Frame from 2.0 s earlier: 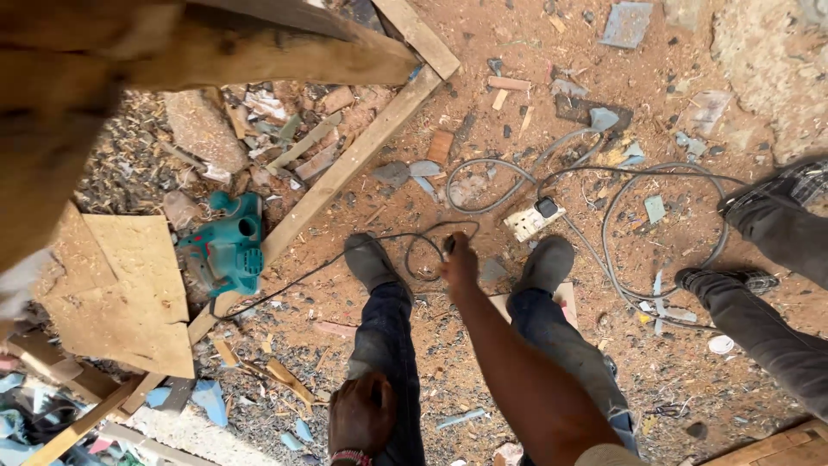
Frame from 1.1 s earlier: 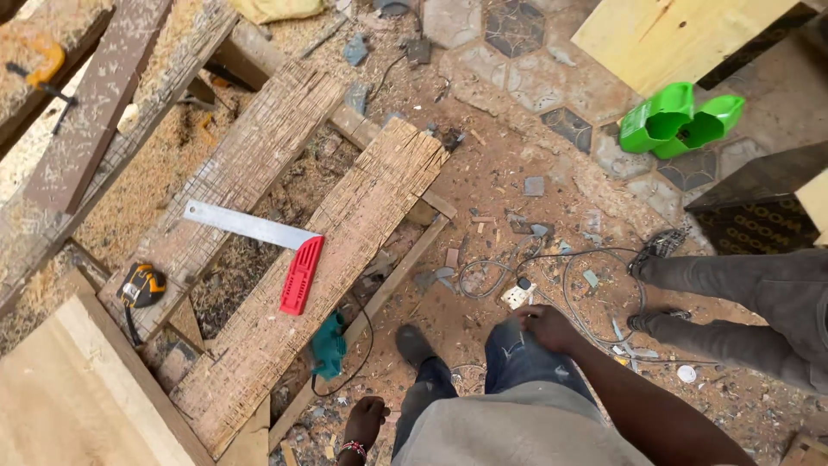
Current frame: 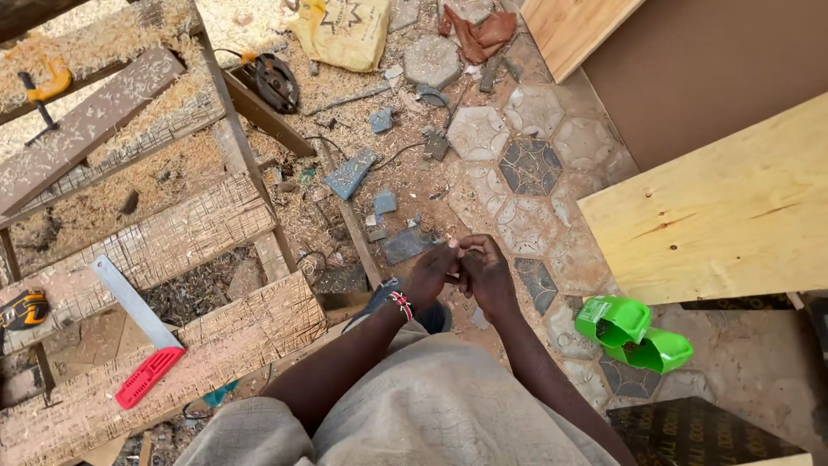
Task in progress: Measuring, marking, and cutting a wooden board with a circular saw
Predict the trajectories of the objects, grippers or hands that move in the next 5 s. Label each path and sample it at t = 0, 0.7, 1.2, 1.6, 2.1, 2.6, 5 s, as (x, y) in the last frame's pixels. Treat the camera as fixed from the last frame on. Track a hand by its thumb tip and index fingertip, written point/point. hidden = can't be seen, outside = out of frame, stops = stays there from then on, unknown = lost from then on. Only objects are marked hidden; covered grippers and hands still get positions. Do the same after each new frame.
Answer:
orange circular saw: (269, 80) (269, 80) (269, 80) (275, 94) (279, 92) (300, 75) (352, 431)
saw power cord with white plug: (343, 149) (343, 149) hidden hidden hidden hidden (551, 397)
left hand: (461, 241)/(472, 263) (201, 9)/(232, 27) outside outside outside outside unknown
right hand: (463, 250)/(460, 245) (327, 21)/(319, 24) outside (223, 56)/(222, 56) (234, 70)/(250, 63) (294, 42)/(301, 49) outside

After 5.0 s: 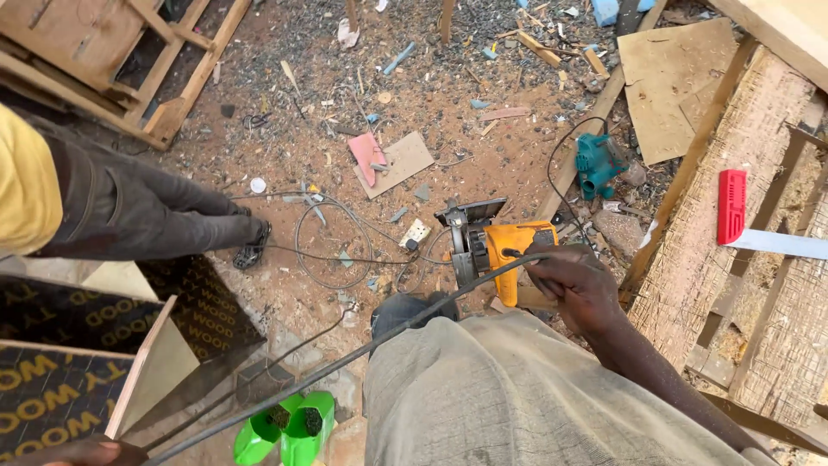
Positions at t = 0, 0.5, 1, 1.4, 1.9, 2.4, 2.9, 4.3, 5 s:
orange circular saw: (498, 249) (539, 200) (528, 146) (529, 148) (525, 149) (531, 121) (549, 146) (533, 176) (533, 176)
short pencil: hidden (147, 130) outside outside outside (258, 198) (233, 231) (407, 190) hidden
saw power cord with white plug: (336, 362) (360, 182) (371, 101) (406, 131) (447, 101) (469, 141) (430, 189) (395, 153) (422, 257)
right hand: (539, 263)/(531, 269) (571, 116)/(565, 141) (571, 116)/(565, 122) (589, 109)/(590, 112) (583, 51)/(590, 39) outside (599, 21)/(595, 39) (369, 96)/(362, 112) (421, 221)/(431, 221)

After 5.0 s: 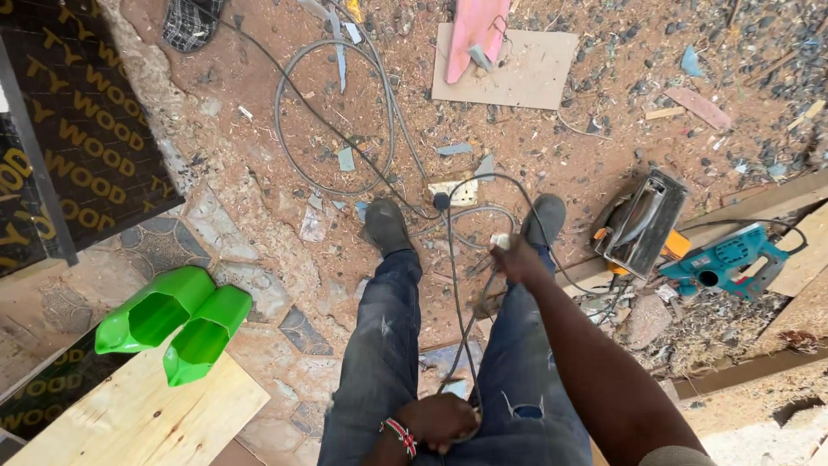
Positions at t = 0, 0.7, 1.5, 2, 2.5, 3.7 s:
short pencil: hidden hidden (441, 316) (441, 312) (461, 314) outside
saw power cord with white plug: (455, 278) (446, 231) (447, 231) (449, 230) (504, 237) (504, 237)
left hand: (468, 420)/(457, 428) (443, 309)/(445, 315) (447, 309)/(446, 316) (449, 303)/(449, 314) (468, 319)/(464, 319) outside
right hand: (490, 240)/(500, 242) (458, 197)/(469, 197) (454, 200)/(468, 201) (454, 203)/(476, 193) (579, 290)/(579, 297) outside

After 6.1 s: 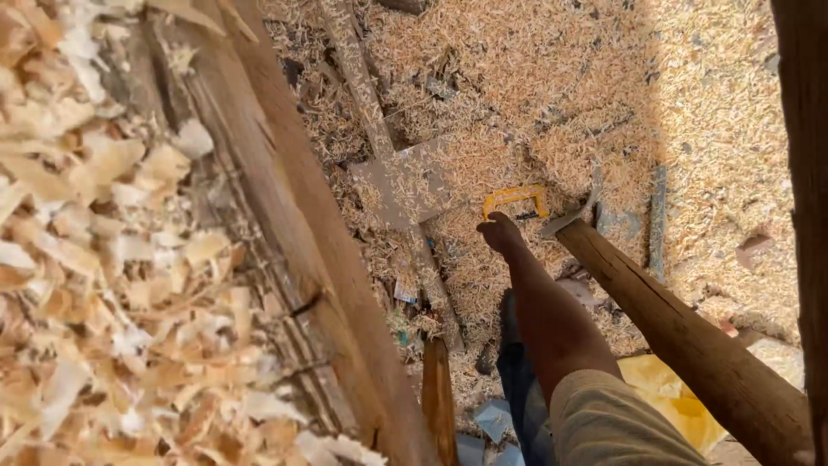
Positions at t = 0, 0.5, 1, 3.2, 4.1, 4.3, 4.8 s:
yellow C-clamp: (515, 199) (518, 195) (470, 264) outside outside outside outside
right hand: (476, 226)/(485, 219) (479, 213)/(480, 204) (461, 257)/(475, 276) unknown

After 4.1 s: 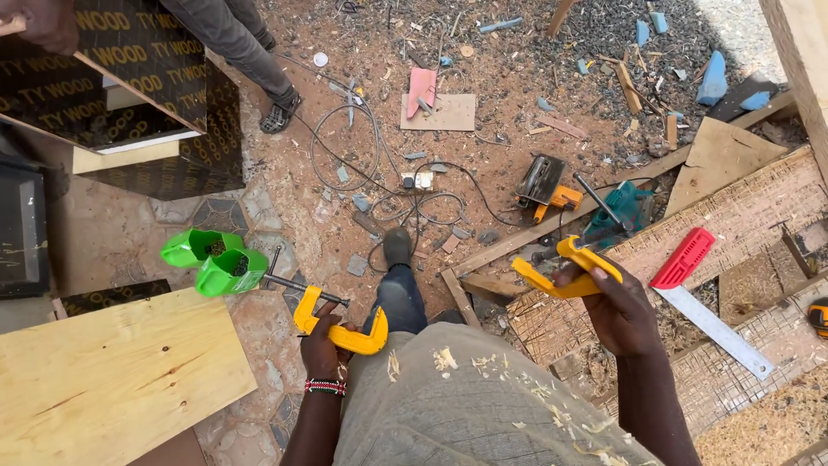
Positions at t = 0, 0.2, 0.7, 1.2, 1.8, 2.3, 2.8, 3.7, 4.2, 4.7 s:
yellow C-clamp: (339, 326) (345, 279) (334, 165) (344, 128) outside outside outside (759, 305) (708, 296) (724, 293)
yellow C-clamp: (569, 269) (561, 258) (460, 159) outside outside outside outside (753, 246) (691, 251) (706, 259)
wide pale wooden board: (802, 58) (802, 58) (802, 58) (802, 58) (802, 58) (802, 58) (802, 58) hidden hidden outside
left hand: (341, 317)/(336, 304) (349, 260)/(346, 251) (329, 136)/(329, 132) (346, 95)/(344, 93) outside outside outside unknown
right hand: (599, 274)/(570, 263) (580, 259)/(564, 231) (410, 166)/(415, 140) outside outside outside outside (819, 278)/(813, 274) (739, 270)/(741, 286) (772, 135)/(760, 137)

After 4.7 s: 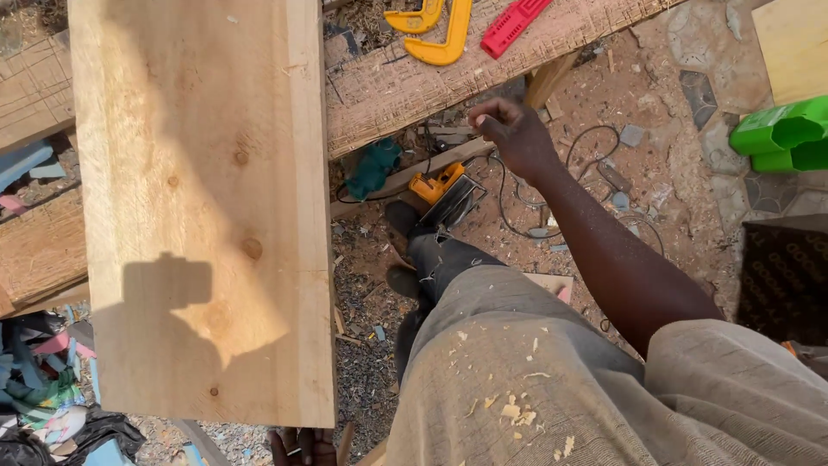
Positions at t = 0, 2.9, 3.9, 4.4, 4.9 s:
orange circular saw: (446, 195) (446, 195) (450, 196) (465, 225) (440, 225)
wide pale wooden board: (207, 201) (181, 107) stops
short pencil: hidden hidden (530, 267) (515, 265) (503, 264)
right hand: (475, 116)/(470, 122) (433, 256)/(434, 258) (525, 260)/(525, 260) (513, 260)/(513, 262) (497, 259)/(511, 240)

